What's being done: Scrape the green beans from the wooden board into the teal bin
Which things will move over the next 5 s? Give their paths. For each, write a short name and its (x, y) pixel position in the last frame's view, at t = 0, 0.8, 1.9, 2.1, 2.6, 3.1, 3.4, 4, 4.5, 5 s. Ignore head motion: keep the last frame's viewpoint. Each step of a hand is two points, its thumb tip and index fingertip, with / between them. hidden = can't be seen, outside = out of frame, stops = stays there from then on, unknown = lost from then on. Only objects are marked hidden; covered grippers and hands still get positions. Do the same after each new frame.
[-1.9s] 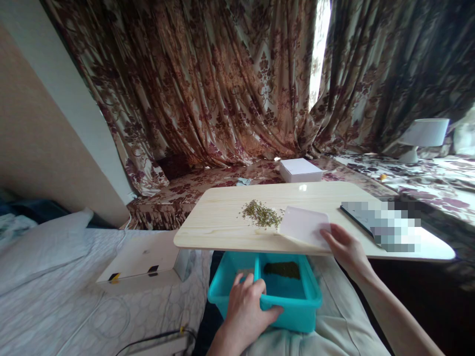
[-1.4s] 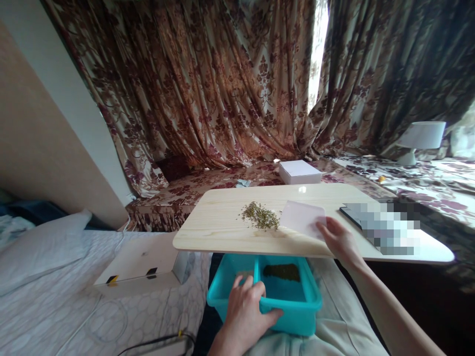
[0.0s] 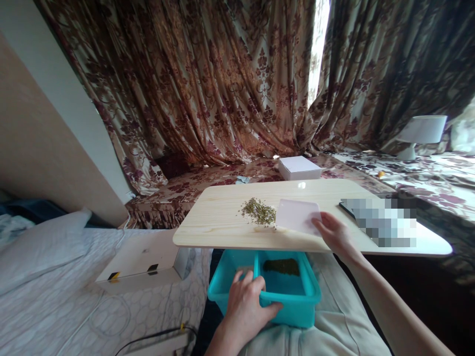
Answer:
right hand: (310, 218)/(309, 216) (310, 219)/(310, 217) (306, 220)/(308, 218) (307, 219)/(307, 217) (305, 218)/(303, 216) (305, 219)/(302, 217) (308, 218)/(305, 217) (314, 217)/(310, 214) (308, 217)/(307, 216) (301, 217)/(300, 216)

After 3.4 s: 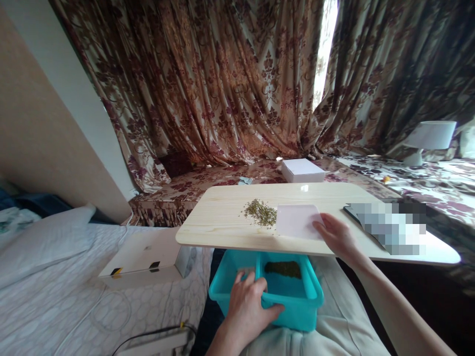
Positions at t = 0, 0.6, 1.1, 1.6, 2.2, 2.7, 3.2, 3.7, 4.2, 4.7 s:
white translucent plastic scraper: (298, 222) (304, 218) (300, 218) (292, 219) (297, 222) (307, 224) (295, 223) (289, 220) (289, 221) (286, 229)
right hand: (312, 222)/(309, 220) (318, 220)/(314, 218) (312, 220)/(311, 219) (305, 220)/(304, 219) (312, 222)/(310, 220) (323, 227)/(321, 225) (307, 226)/(308, 224) (299, 221)/(300, 220) (300, 222)/(300, 222) (300, 230)/(297, 231)

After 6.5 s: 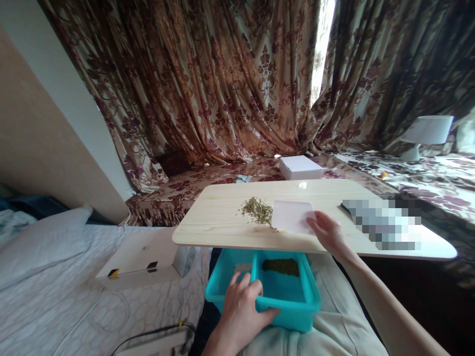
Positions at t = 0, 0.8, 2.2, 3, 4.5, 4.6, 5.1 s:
white translucent plastic scraper: (293, 217) (300, 219) (294, 222) (294, 224) (281, 224) (281, 225) (305, 218)
right hand: (307, 218)/(305, 217) (313, 221)/(313, 220) (307, 223)/(307, 222) (308, 225)/(308, 225) (294, 221)/(292, 224) (293, 223)/(291, 226) (319, 220)/(319, 219)

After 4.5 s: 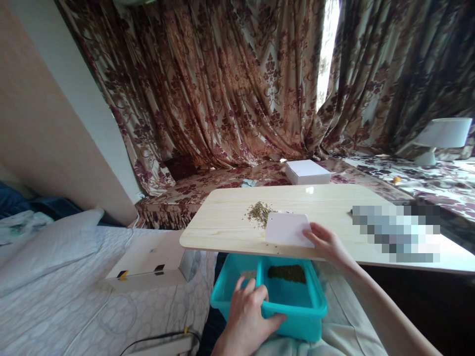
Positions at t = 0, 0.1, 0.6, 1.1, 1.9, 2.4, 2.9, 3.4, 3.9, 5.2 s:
white translucent plastic scraper: (288, 229) (288, 231) (313, 224) (308, 221) (297, 224) (303, 226) (301, 223) (297, 226) (301, 228) (317, 239)
right hand: (301, 226)/(299, 230) (300, 229)/(298, 232) (327, 227)/(327, 226) (322, 224)/(321, 223) (312, 225)/(311, 225) (316, 227)/(316, 226) (314, 226)/(314, 226) (310, 227)/(310, 226) (314, 229)/(313, 229) (332, 246)/(333, 243)

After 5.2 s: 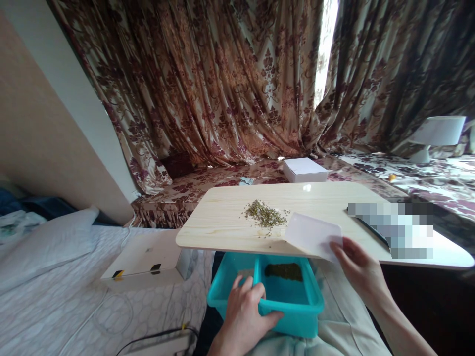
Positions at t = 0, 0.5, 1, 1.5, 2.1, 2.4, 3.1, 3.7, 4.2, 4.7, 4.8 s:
white translucent plastic scraper: (313, 236) (297, 233) (303, 237) (296, 235) (294, 226) (294, 225) (290, 224) (290, 227) (292, 224) (284, 224) (280, 224)
teal divided bin: (266, 292) (264, 290) (258, 287) (255, 290) (257, 290) (258, 287) (257, 290) (257, 291) (257, 291) (254, 290) (251, 290)
left hand: (275, 313)/(265, 305) (275, 312)/(264, 304) (269, 305)/(260, 300) (265, 308)/(254, 305) (267, 313)/(256, 304) (268, 313)/(255, 302) (268, 315)/(256, 305) (267, 314)/(257, 306) (268, 315)/(257, 305) (263, 313)/(252, 304) (261, 310)/(249, 303)
right hand: (329, 243)/(329, 240) (312, 236)/(312, 235) (318, 243)/(319, 241) (310, 238)/(312, 237) (306, 228)/(308, 227) (306, 228)/(308, 228) (301, 225)/(303, 226) (302, 229)/(303, 229) (304, 226)/(305, 226) (294, 227)/(295, 225) (290, 225)/(292, 225)

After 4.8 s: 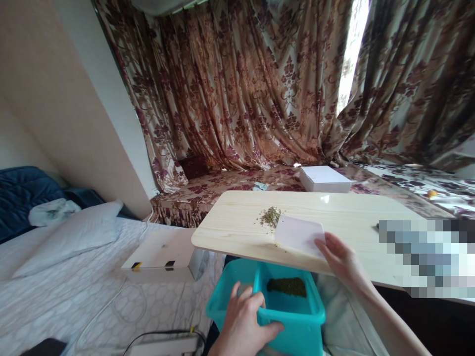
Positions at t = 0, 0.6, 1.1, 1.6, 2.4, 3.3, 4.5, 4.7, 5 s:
white translucent plastic scraper: (300, 236) (331, 249) (322, 243) (320, 235) (337, 239) (311, 249) (329, 255) (317, 257) (326, 247)
teal divided bin: (266, 303) (282, 305) (297, 311) (296, 312) (310, 317) (310, 321) (314, 320) stops
left hand: (276, 327)/(264, 317) (296, 338)/(280, 322) outside/(293, 330) outside/(291, 330) outside/(307, 334) outside/(308, 333) outside/(313, 331) stops
right hand: (312, 238)/(313, 238) (351, 261)/(351, 253) (338, 249)/(337, 247) (333, 238)/(332, 239) (353, 247)/(354, 246) (329, 255)/(328, 257) (347, 266)/(349, 267) (332, 267)/(333, 268) (341, 257)/(343, 255)

